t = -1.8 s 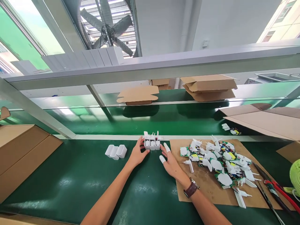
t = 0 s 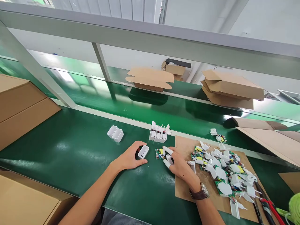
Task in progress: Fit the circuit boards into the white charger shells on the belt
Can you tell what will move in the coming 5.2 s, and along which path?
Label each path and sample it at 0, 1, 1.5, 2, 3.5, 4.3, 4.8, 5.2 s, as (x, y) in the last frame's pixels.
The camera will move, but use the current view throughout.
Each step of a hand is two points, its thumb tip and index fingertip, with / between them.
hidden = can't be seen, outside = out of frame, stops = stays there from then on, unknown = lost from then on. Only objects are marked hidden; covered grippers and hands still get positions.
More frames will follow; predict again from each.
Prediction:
white charger shell: (143, 151) (147, 154) (148, 154) (149, 155) (149, 150) (151, 153) stops
green circuit board with plug: (160, 154) (154, 156) (154, 155) (155, 155) (148, 147) (150, 153) stops
green circuit board with plug: (220, 138) (220, 138) (220, 138) (220, 138) (188, 161) hidden hidden hidden
left hand: (145, 160)/(146, 145) (149, 157)/(152, 146) (150, 158)/(153, 146) (151, 159)/(154, 147) (145, 152)/(144, 134) (150, 158)/(141, 135) (148, 155)/(147, 140) (150, 159)/(146, 140)
right hand: (167, 159)/(162, 146) (160, 164)/(158, 150) (160, 163)/(158, 150) (160, 163)/(157, 150) (190, 157)/(184, 151) (155, 158)/(149, 151) (154, 159)/(150, 150) (155, 161)/(150, 151)

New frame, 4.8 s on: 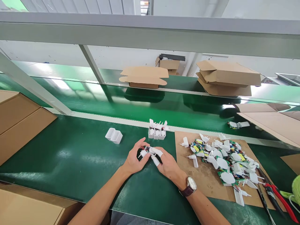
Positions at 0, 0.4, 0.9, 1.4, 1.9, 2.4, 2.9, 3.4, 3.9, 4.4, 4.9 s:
white charger shell: (150, 152) (149, 152) (150, 151) (153, 158) (150, 152) (151, 151) (152, 156) (152, 155) (153, 154) (154, 151) (152, 153)
left hand: (148, 153)/(145, 138) (150, 157)/(145, 139) (153, 165)/(144, 138) (158, 168)/(149, 145) (155, 172)/(145, 138) (151, 167)/(141, 135) (155, 161)/(147, 143) (155, 160)/(148, 142) (155, 160)/(149, 143) (156, 165)/(142, 136) (155, 161)/(146, 140)

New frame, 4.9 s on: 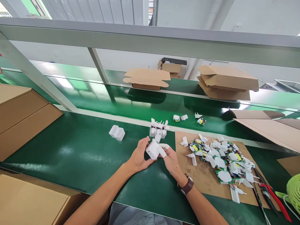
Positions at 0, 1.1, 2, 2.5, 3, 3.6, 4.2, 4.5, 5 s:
white charger shell: (153, 150) (144, 130) (147, 131) stops
white charger shell: (120, 134) (120, 134) (120, 134) (120, 134) (120, 134) (120, 134) (149, 147) stops
green circuit board with plug: hidden hidden hidden hidden hidden (164, 160) (159, 150) (159, 155) (160, 154)
pair of circuit boards with plugs: (186, 118) (186, 118) (151, 112) (159, 111) hidden hidden hidden hidden hidden
left hand: (156, 159)/(148, 137) (144, 134)/(137, 120) (147, 135)/(143, 122) (146, 134)/(143, 123) (141, 129)/(134, 118) (117, 139)/(118, 138) (149, 155)/(151, 146) (149, 155)/(149, 138) (148, 155)/(149, 137)
right hand: (158, 148)/(155, 146) (180, 130)/(180, 121) (159, 113)/(158, 107) (168, 116)/(165, 108) unknown

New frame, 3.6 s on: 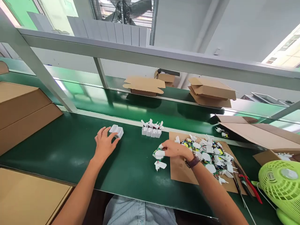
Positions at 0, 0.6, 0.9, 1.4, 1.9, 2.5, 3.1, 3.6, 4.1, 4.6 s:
white charger shell: (119, 132) (146, 145) (145, 145) (145, 146) stops
green circuit board with plug: (159, 154) (155, 147) (155, 151) (155, 150) (158, 141) (152, 145) stops
left hand: (117, 137)/(117, 135) (146, 151)/(148, 143) (146, 152)/(146, 136) (144, 151)/(146, 135) (148, 160)/(148, 140) (148, 150)/(146, 141) (148, 150)/(148, 141) stops
right hand: (158, 152)/(161, 155) (157, 152)/(155, 150) (158, 145)/(155, 143) (161, 154)/(156, 144) (162, 146)/(163, 134) (156, 152)/(155, 140) stops

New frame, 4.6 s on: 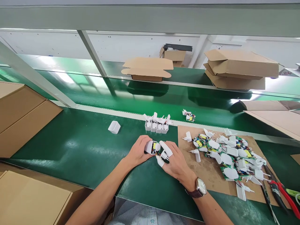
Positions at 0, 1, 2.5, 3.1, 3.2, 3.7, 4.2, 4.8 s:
white charger shell: (149, 147) (140, 155) (131, 128) (130, 125) (129, 126) (130, 127) (110, 125) (131, 129)
green circuit board with plug: (190, 117) (190, 117) (190, 117) (160, 108) (157, 107) (172, 153) stops
left hand: (154, 152)/(153, 141) (157, 160)/(149, 132) (138, 129)/(132, 116) (143, 130)/(138, 117) (143, 129)/(139, 117) (141, 128)/(137, 118) (117, 121)/(123, 118) (139, 129)/(136, 118)
right hand: (161, 154)/(160, 140) (165, 153)/(158, 144) (176, 120)/(173, 114) unknown

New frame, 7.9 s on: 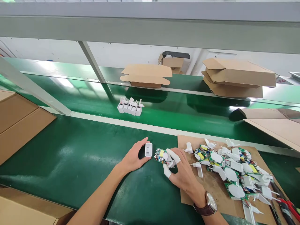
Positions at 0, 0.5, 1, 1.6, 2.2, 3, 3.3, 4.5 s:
white charger shell: (149, 150) (151, 153) (151, 154) (151, 154) (154, 157) (157, 156) (156, 157) (158, 154)
left hand: (149, 156)/(148, 138) (150, 157)/(153, 143) (151, 158)/(154, 143) (152, 158)/(155, 142) (151, 160)/(152, 142) (150, 156)/(150, 149) (151, 156)/(150, 150) (157, 157)/(156, 143)
right hand: (169, 162)/(166, 149) (166, 163)/(162, 150) (167, 163)/(162, 149) (166, 163)/(161, 150) (160, 163)/(155, 154) (159, 161)/(153, 156) (160, 162)/(155, 154) (160, 157)/(160, 151)

